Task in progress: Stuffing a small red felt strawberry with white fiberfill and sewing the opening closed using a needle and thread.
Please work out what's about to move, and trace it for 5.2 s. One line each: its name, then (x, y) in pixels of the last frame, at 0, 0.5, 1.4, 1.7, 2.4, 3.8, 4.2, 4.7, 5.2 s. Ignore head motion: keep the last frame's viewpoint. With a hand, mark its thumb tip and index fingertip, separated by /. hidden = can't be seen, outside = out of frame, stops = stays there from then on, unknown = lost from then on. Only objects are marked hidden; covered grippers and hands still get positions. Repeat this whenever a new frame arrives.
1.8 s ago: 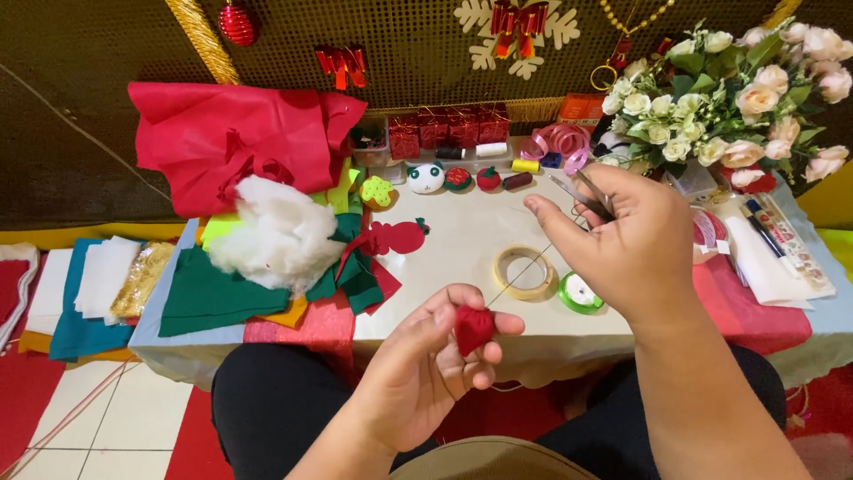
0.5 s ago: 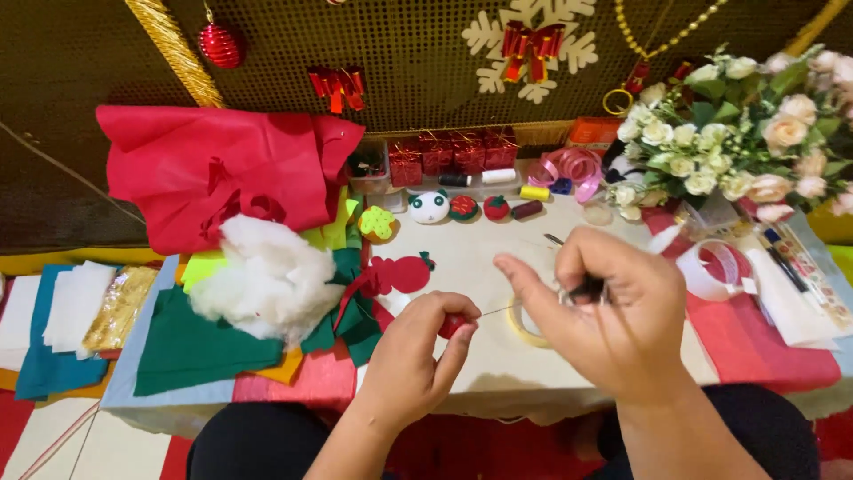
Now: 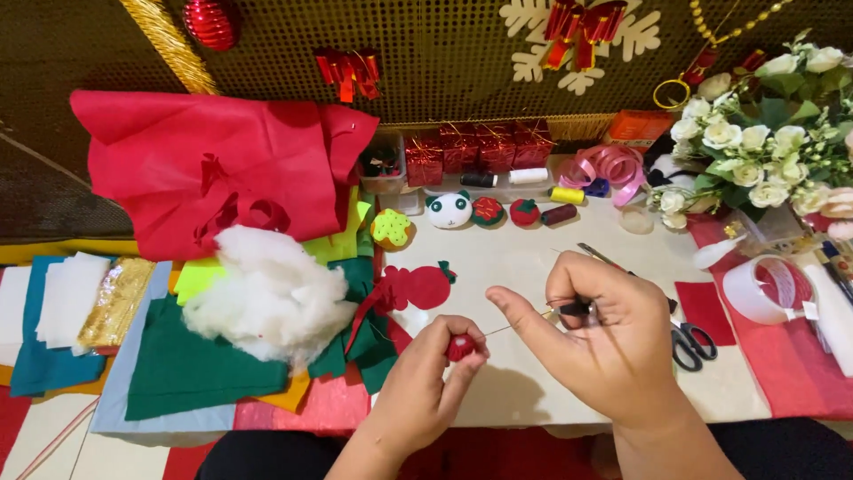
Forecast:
small red felt strawberry: (460, 348) (433, 345) (436, 346) (440, 346) (450, 339) (444, 336) hidden hidden hidden
metal tweezers: (565, 311) (553, 257) (545, 279) stops
sewing needle with thread: (594, 312) (579, 290) (566, 272) (566, 272) (566, 272) hidden hidden hidden hidden
left hand: (479, 353)/(479, 344) (429, 317)/(445, 347) (433, 317)/(450, 344) (440, 325)/(451, 342) (474, 347)/(459, 325) (454, 342)/(449, 325) (420, 331)/(409, 315) (398, 319)/(388, 285) (381, 310)/(375, 301)
right hand: (498, 296)/(573, 325) (557, 275)/(554, 257) (590, 276)/(598, 247) (587, 280)/(592, 267) (580, 285)/(584, 273) (441, 355)/(439, 318) (318, 291)/(326, 281) (327, 302)/(352, 300) (348, 283)/(359, 296)

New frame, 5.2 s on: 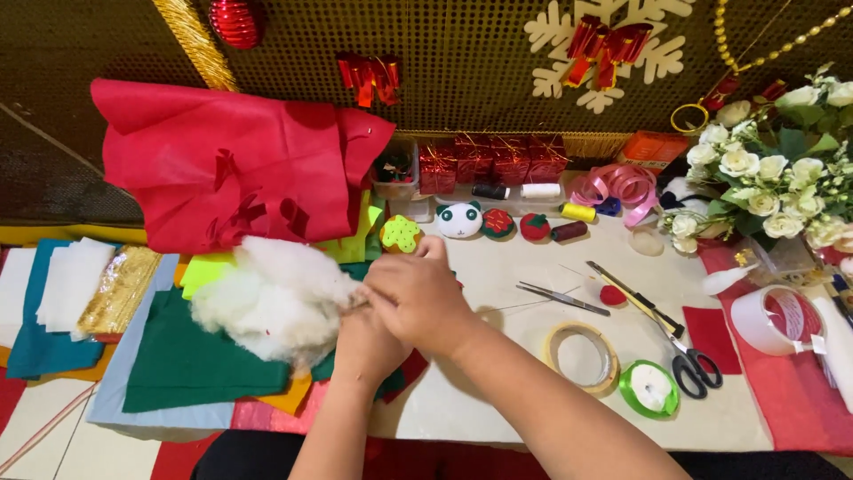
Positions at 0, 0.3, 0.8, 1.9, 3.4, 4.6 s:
large clump of white fiberfill: (277, 300) (281, 295) (288, 298) (282, 298) (298, 297) (298, 297)
small tuft of white fiberfill: hidden hidden (379, 290) (447, 235) hidden (459, 340)
left hand: (393, 314)/(388, 305) (398, 321)/(397, 312) (411, 320)/(410, 304) (402, 307)/(388, 326) (450, 321)/(430, 298) (458, 339)/(448, 307)
right hand: (366, 288)/(376, 302) (374, 286)/(388, 303) (345, 310)/(391, 297) (436, 255)/(432, 282) (455, 403)/(429, 370) (463, 368)/(454, 349)

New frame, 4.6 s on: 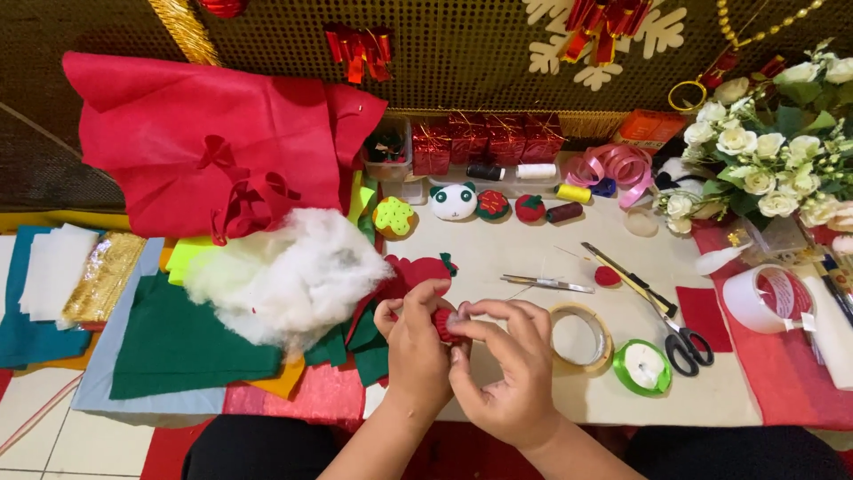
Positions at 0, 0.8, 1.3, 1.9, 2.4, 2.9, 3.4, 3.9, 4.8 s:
small red felt strawberry: (448, 325) (448, 324) (449, 325) (450, 329) (449, 332) (451, 337) (453, 336) (459, 344) (463, 344)
metal tweezers: (546, 283) (541, 283) (541, 300) (514, 330) (515, 342) (511, 351) (503, 343) (520, 326) (496, 319)
left hand: (454, 320)/(444, 287) (473, 313)/(454, 291) (475, 317)/(458, 292) (475, 321)/(457, 296) (475, 318)/(456, 296) (480, 324)/(459, 300) (481, 333)/(458, 299) (482, 338)/(462, 301) (479, 344)/(470, 307)
right hand: (460, 347)/(451, 328) (549, 286)/(543, 282) (529, 311)/(520, 297) (484, 336)/(478, 325) (490, 343)/(487, 330) (484, 349)/(484, 334) (479, 345)/(480, 335) (498, 330)/(496, 320) (478, 329)/(481, 324)

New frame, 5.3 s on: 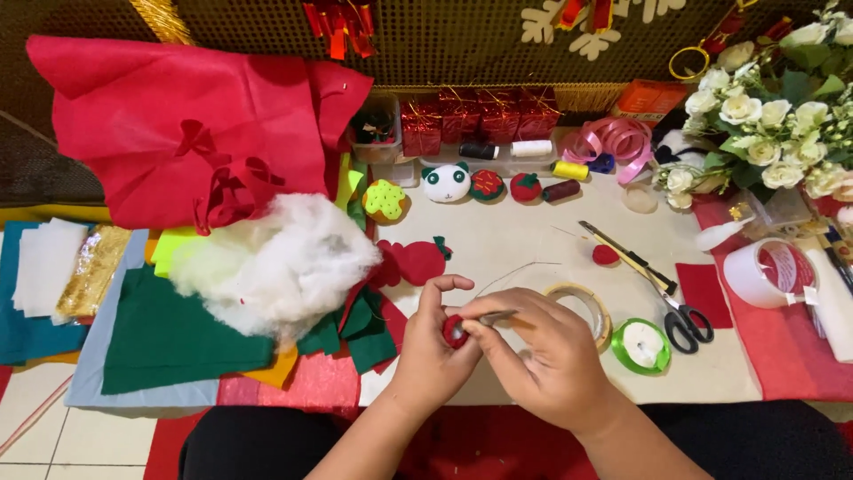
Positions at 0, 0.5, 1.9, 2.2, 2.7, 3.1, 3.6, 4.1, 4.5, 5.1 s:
small red felt strawberry: (454, 332) (468, 341) (462, 352) (473, 366) (489, 395) (502, 423) (488, 434) (481, 439) (527, 476) outside
metal tweezers: (488, 319) (502, 320) (517, 250) stops
sewing needle with thread: (546, 263) (546, 263) hidden (543, 320) (559, 351) (575, 367) (576, 379) (594, 414) (685, 432) outside
small tuft of white fiberfill: (457, 333) hidden (465, 342) (476, 359) (493, 389) hidden hidden hidden hidden hidden
left hand: (484, 327)/(469, 291) (496, 340)/(494, 313) (477, 357)/(484, 351) (488, 373)/(499, 364) (503, 403)/(512, 394) (512, 436)/(523, 420) (503, 441)/(515, 436) (467, 438)/(502, 426) outside/(549, 465) outside/(616, 473)
right hand: (477, 325)/(464, 313) (485, 331)/(472, 316) (492, 344)/(493, 341) (507, 377)/(508, 366) (523, 430)/(525, 409) (532, 412)/(539, 388) (564, 434)/(577, 412) (594, 459)/(610, 428) (643, 479)/(655, 451) (761, 458)/(793, 456)

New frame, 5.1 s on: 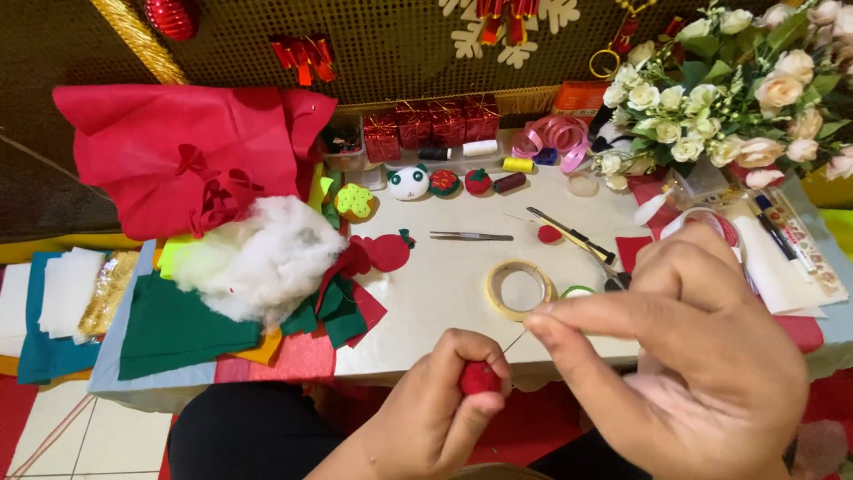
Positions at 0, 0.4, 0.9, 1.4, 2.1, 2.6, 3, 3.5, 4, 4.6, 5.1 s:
small red felt strawberry: (480, 380) (488, 381) (367, 300) (409, 308) (451, 388) (460, 404) (457, 402) (461, 397) (462, 397) (463, 396) (457, 389)
sewing needle with thread: (522, 333) (575, 293) (605, 271) (589, 237) (538, 320) (486, 405) (481, 408) (489, 410) (485, 395) stops
left hand: (494, 395)/(499, 371) (503, 390)/(495, 369) (382, 291)/(375, 273) (421, 304)/(413, 290) (470, 388)/(469, 362) (481, 381)/(471, 371) (481, 380)/(468, 370) (481, 384)/(472, 368) (481, 389)/(474, 370) (483, 384)/(473, 368) (480, 379)/(472, 368)
right hand: (534, 309)/(547, 302) (587, 434)/(604, 407) (630, 262)/(599, 264) (607, 231)/(635, 186) (580, 437)/(532, 391) (513, 430)/(507, 406) (535, 387)/(505, 385) (531, 430)/(501, 413) (508, 425)/(495, 381) (512, 416)/(500, 378) (507, 421)/(495, 383)

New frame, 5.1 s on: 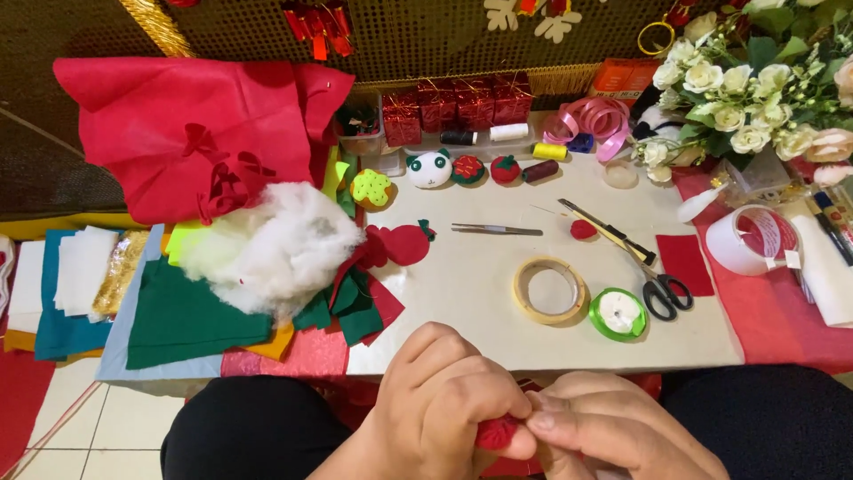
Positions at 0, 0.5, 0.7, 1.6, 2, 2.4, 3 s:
small red felt strawberry: (496, 432) (491, 433) (490, 434) (505, 403) (511, 400) hidden hidden
sewing needle with thread: (520, 420) (523, 421) (522, 423) (509, 385) (512, 371) (516, 350) (518, 336)
left hand: (527, 427)/(512, 403) (525, 434)/(515, 410) (520, 440)/(510, 406) (520, 424)/(541, 403) (530, 416)/(544, 417) (510, 358)/(504, 358) (512, 349)/(504, 349)
right hand: (548, 461)/(534, 414) (519, 431)/(540, 403) (532, 433)/(536, 418) (521, 418)/(571, 356) (605, 416)/(537, 349) (521, 360)/(528, 364) (529, 330)/(537, 336)

